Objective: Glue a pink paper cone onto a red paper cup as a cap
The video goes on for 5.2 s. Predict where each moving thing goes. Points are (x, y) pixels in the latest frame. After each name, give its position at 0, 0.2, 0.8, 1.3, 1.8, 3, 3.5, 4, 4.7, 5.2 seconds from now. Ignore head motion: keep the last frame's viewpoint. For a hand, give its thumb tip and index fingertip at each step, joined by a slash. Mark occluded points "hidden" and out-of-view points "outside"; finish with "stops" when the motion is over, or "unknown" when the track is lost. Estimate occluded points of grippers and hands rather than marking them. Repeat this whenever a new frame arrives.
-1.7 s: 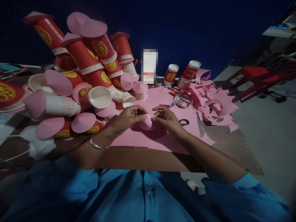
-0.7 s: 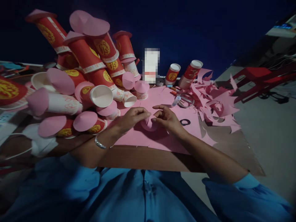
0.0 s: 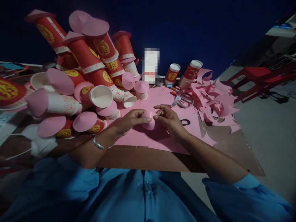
left hand: (153, 120)/(149, 121) (151, 123)/(149, 118) (152, 123)/(149, 121) (153, 123)/(148, 122) (153, 120)/(147, 121) (151, 126)/(146, 124) (153, 123)/(150, 116) (151, 125)/(150, 113) (151, 126)/(150, 113) (150, 119)/(148, 111)

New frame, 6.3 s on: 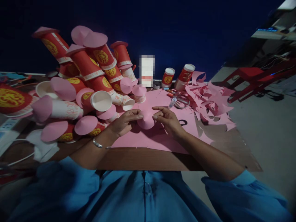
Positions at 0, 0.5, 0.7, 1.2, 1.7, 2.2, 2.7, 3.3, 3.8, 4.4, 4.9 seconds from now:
pink paper cone: (146, 120) (141, 115) (141, 116) (141, 117) (141, 116) (141, 115) (142, 115) (143, 119) stops
black-handled scissors: (179, 123) (179, 123) (179, 123) (175, 127) (171, 126) (170, 118) (155, 120) (156, 121) stops
left hand: (146, 117)/(142, 117) (138, 111)/(135, 109) stops
right hand: (153, 116)/(152, 109) (154, 115)/(152, 113) (170, 122)/(165, 122) (180, 130)/(172, 127) (182, 129)/(174, 125) (170, 125)/(165, 119) (155, 129)/(152, 124) (157, 129)/(153, 126) (158, 129)/(153, 125) (158, 129)/(153, 125) (157, 129)/(154, 127)

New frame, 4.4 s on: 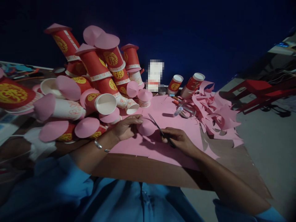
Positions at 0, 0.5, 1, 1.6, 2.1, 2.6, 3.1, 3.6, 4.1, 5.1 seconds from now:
pink paper cone: (147, 127) (147, 127) (147, 127) (146, 124) (147, 124) (147, 123) (147, 123) (147, 118) (149, 123) (151, 132)
black-handled scissors: (161, 132) (161, 132) (161, 132) (162, 130) (161, 131) (161, 130) (161, 130) (166, 128) (180, 134) (187, 138)
left hand: (143, 122)/(140, 121) (143, 123)/(138, 122) (143, 122)/(138, 122) (142, 119)/(140, 119) (142, 119)/(140, 119) (143, 120)/(142, 117) (142, 119)/(141, 118) (142, 116)/(140, 115) (147, 120)/(146, 119) (150, 127)/(151, 118)
right hand: (162, 139)/(156, 134) (161, 139)/(157, 136) (161, 140)/(156, 135) (161, 138)/(157, 135) (160, 138)/(155, 135) (160, 138)/(157, 137) (160, 137)/(158, 137) (168, 131)/(166, 126) (186, 139)/(178, 131) (156, 137)/(153, 123)

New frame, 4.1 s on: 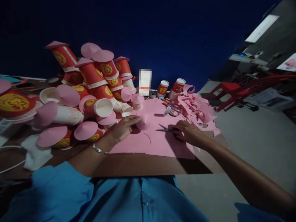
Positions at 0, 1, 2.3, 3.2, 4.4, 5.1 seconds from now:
pink paper cone: (143, 122) (145, 130) (144, 127) stops
black-handled scissors: (170, 130) (179, 129) stops
left hand: (141, 119)/(140, 119) (144, 124)/(144, 118) (145, 124)/(144, 118) (146, 126)/(145, 120) (139, 121)/(141, 120) (137, 121)/(142, 121)
right hand: (177, 135)/(169, 128) (150, 133)/(147, 122) (147, 127)/(148, 115) (150, 119)/(148, 115) (170, 130)/(166, 129) (173, 119)/(172, 112)

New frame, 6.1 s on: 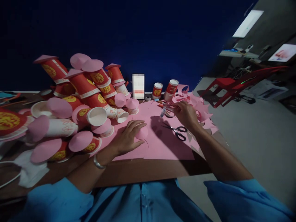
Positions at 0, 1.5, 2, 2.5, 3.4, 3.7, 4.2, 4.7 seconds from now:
red paper cup with gold emblem: (157, 90) hidden (157, 90) (171, 78) (144, 141) (148, 147) stops

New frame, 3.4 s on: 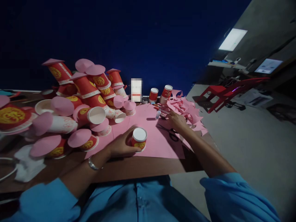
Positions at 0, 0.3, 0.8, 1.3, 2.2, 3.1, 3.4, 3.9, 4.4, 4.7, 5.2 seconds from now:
red paper cup with gold emblem: (139, 139) (142, 145) (142, 145) (142, 146) (142, 144) (139, 141) (139, 139) (138, 133) (137, 136) stops
white marker pen: hidden hidden hidden hidden hidden (160, 102) (153, 117) (151, 123) (146, 129) (146, 126) (143, 114)
red marker cap: hidden hidden hidden hidden hidden (154, 93) (145, 110) (142, 117) (129, 130) (130, 128) (133, 125)
left hand: (141, 150)/(142, 131) (141, 157)/(146, 138) (139, 157)/(144, 138) (140, 157)/(145, 138) (139, 155)/(146, 136) (140, 151)/(143, 133) (140, 147)/(142, 129) (139, 140)/(136, 122) (132, 133)/(132, 131) (127, 128)/(127, 133) (131, 126)/(132, 128)
right hand: (169, 118)/(165, 117) (168, 116)/(166, 117) (170, 113)/(169, 112) (163, 107)/(164, 109) (156, 109)/(158, 109) (157, 99)/(159, 98) (150, 115)/(150, 113) (148, 122)/(147, 120) (148, 133)/(145, 128) (153, 123)/(150, 123) (145, 124)/(139, 118)

